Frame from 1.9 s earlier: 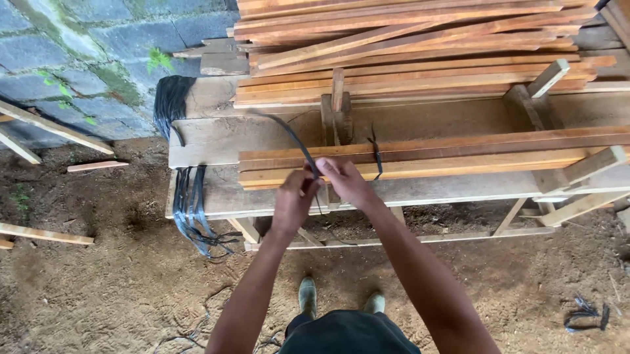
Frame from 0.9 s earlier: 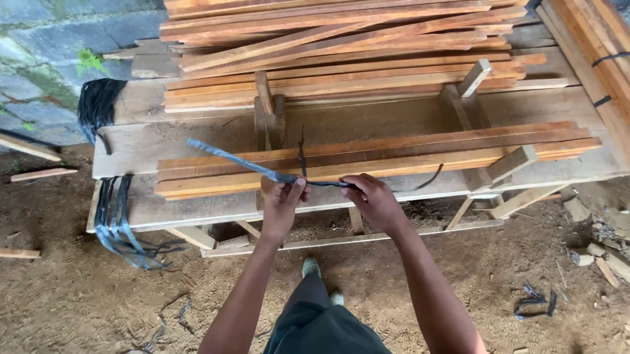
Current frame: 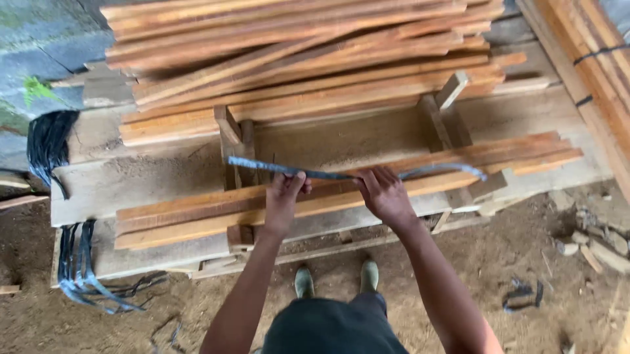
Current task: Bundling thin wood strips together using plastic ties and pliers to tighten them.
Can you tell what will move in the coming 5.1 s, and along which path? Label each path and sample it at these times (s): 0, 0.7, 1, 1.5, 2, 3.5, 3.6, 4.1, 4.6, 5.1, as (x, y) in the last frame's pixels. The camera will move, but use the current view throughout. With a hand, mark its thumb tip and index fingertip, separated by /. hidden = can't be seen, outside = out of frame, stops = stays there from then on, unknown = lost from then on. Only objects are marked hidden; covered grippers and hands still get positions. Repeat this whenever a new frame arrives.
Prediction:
black plastic tie strip: (340, 176) (424, 145) (421, 146) (423, 145) (421, 148) (429, 158) (426, 160) (420, 152) (438, 196) (461, 207)
bundle of thin wood strips: (349, 192) (345, 185) (343, 186) (346, 184) (354, 185) (364, 189) stops
left hand: (301, 173)/(297, 179) (380, 165)/(367, 155) (385, 177)/(367, 159) (376, 200)/(369, 158) (383, 200)/(371, 162) (431, 187)/(423, 180) (432, 188)/(424, 181) (419, 200)/(421, 192) (429, 225)/(437, 214) (447, 226)/(454, 208)
right hand: (354, 179)/(355, 176) (422, 149)/(422, 145) (420, 147)/(420, 147) (420, 145)/(424, 147) (420, 149)/(422, 150) (425, 153)/(423, 159) (427, 153)/(425, 158) (428, 149)/(420, 152) (463, 152)/(456, 161) (488, 191)/(480, 190)

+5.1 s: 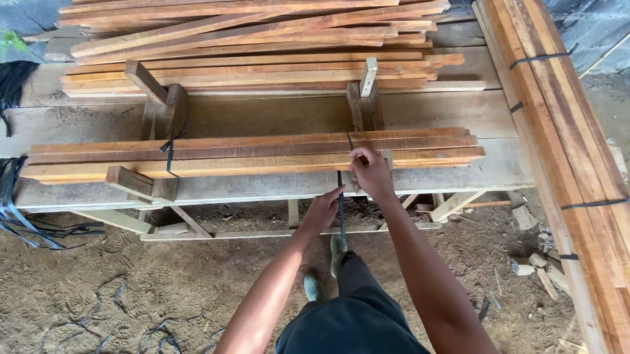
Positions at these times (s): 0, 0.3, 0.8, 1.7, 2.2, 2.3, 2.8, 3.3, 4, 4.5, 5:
black plastic tie strip: (340, 179) (338, 173) (348, 143) (348, 136) (344, 134) (343, 133) (345, 137) stops
left hand: (334, 201)/(344, 184) (338, 194)/(342, 187) (346, 155)/(344, 156) (351, 116)/(343, 121) (349, 114)/(345, 117) (348, 111)/(346, 116) (352, 119)/(347, 133) (350, 113)/(349, 128) (344, 121)/(344, 121) (347, 123)/(345, 116) (345, 116)/(344, 116)
right hand: (352, 161)/(347, 160) (354, 141)/(351, 139) (352, 104)/(350, 102) (354, 101)/(359, 107) (352, 115)/(352, 114) (352, 115)/(350, 114) (355, 111)/(352, 110) (352, 117)/(351, 113) (352, 114)/(353, 108) (354, 111)/(357, 106) (364, 104)/(361, 107)

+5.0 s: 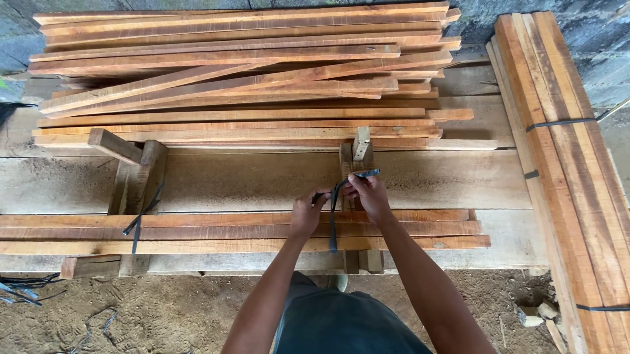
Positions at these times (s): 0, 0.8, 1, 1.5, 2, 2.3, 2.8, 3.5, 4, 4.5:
left hand: (328, 194)/(328, 192) (335, 192)/(334, 188) (331, 193)/(330, 191) (322, 207)/(317, 209) (320, 196)/(316, 203) (323, 198)/(318, 206) (314, 191)/(314, 195) (319, 214)/(318, 215) (318, 187)/(327, 200) (314, 200)/(320, 217)
right hand: (350, 177)/(349, 177) (336, 186)/(333, 184) (334, 188)/(336, 191) (340, 186)/(343, 192) (322, 189)/(322, 198) (329, 193)/(329, 194) (327, 199)/(327, 194) (334, 193)/(341, 201) (331, 169)/(329, 176) (324, 166)/(326, 176)

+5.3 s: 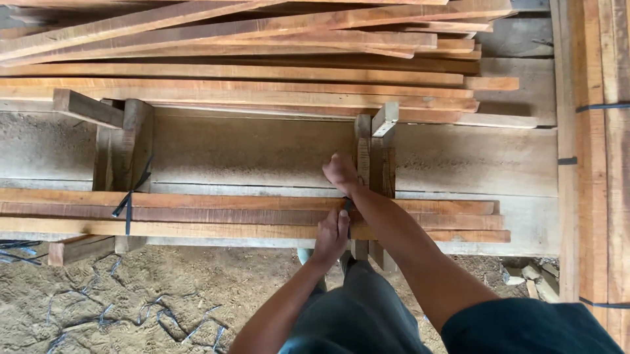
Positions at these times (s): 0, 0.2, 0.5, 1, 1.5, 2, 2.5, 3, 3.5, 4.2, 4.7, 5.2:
black plastic tie strip: (346, 206) (350, 212) (349, 217) (348, 214) (345, 216) (345, 215) (344, 214) (343, 216) (342, 217) (344, 212) (348, 216) (346, 220)
left hand: (343, 211)/(347, 224) (343, 201)/(347, 216) (343, 206)/(346, 224) (344, 206)/(342, 220) (336, 205)/(342, 221) (339, 201)/(343, 218) (331, 199)/(339, 215) (334, 201)/(339, 216) (327, 201)/(333, 220) (336, 199)/(337, 214) (344, 180)/(341, 194) (330, 171)/(333, 187)
right hand: (328, 164)/(331, 168) (330, 162)/(335, 169) (333, 158)/(338, 168) (326, 160)/(330, 166) (329, 157)/(334, 164) (325, 158)/(330, 166) (328, 155)/(333, 163) (321, 160)/(326, 167) (326, 152)/(331, 163) (322, 157)/(328, 166) (374, 178)/(375, 191) (356, 226)/(343, 208)

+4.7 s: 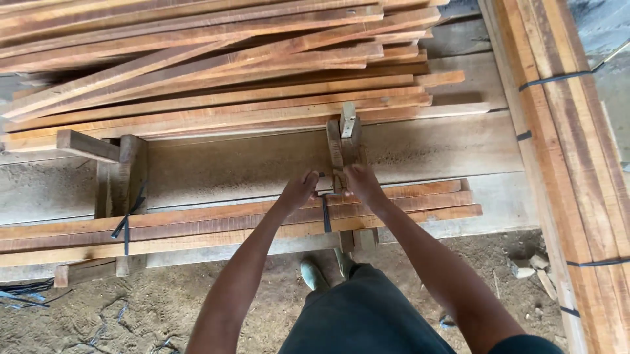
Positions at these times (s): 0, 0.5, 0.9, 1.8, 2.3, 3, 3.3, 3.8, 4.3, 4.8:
left hand: (317, 173)/(318, 187) (305, 168)/(311, 183) (306, 173)/(317, 188) (316, 188)/(316, 197) (321, 193)/(322, 193) (319, 197)/(317, 198) (316, 194)/(315, 200) (319, 195)/(315, 192) (316, 201)/(309, 195) (314, 199)/(302, 199)
right hand: (345, 168)/(347, 179) (330, 210)/(317, 196) (330, 211)/(320, 203) (334, 204)/(323, 190) (332, 191)/(316, 173) (297, 168)/(292, 151) (316, 201)/(325, 186) (319, 199)/(317, 188) (321, 197)/(317, 190) (318, 196)/(321, 199)

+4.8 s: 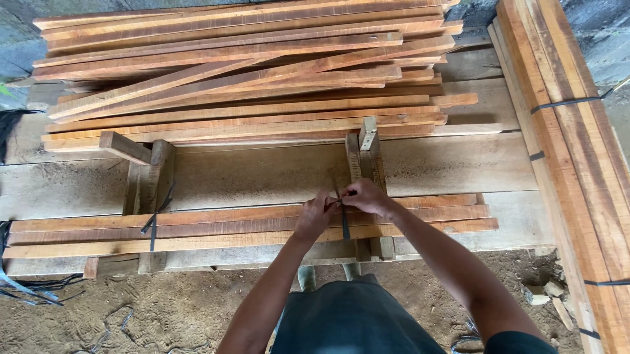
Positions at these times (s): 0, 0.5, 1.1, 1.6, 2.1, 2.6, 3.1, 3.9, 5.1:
bundle of thin wood strips: (250, 227) (250, 227) (250, 227) (250, 227) (250, 227) (250, 227) (250, 227) (250, 227) (237, 227)
left hand: (338, 205)/(327, 204) (347, 211)/(336, 201) (342, 202)/(335, 202) (339, 208)/(333, 213) (344, 204)/(335, 214) (344, 205)/(333, 215) (345, 210)/(329, 216) (343, 203)/(333, 215) (210, 213)/(203, 207)
right hand: (342, 202)/(344, 205) (337, 196)/(347, 202) (341, 187)/(346, 193) (333, 176)/(343, 180) (326, 172)/(341, 180) (325, 180)/(338, 186) (329, 177)/(342, 186) (333, 180)/(341, 185) (325, 212)/(332, 198)

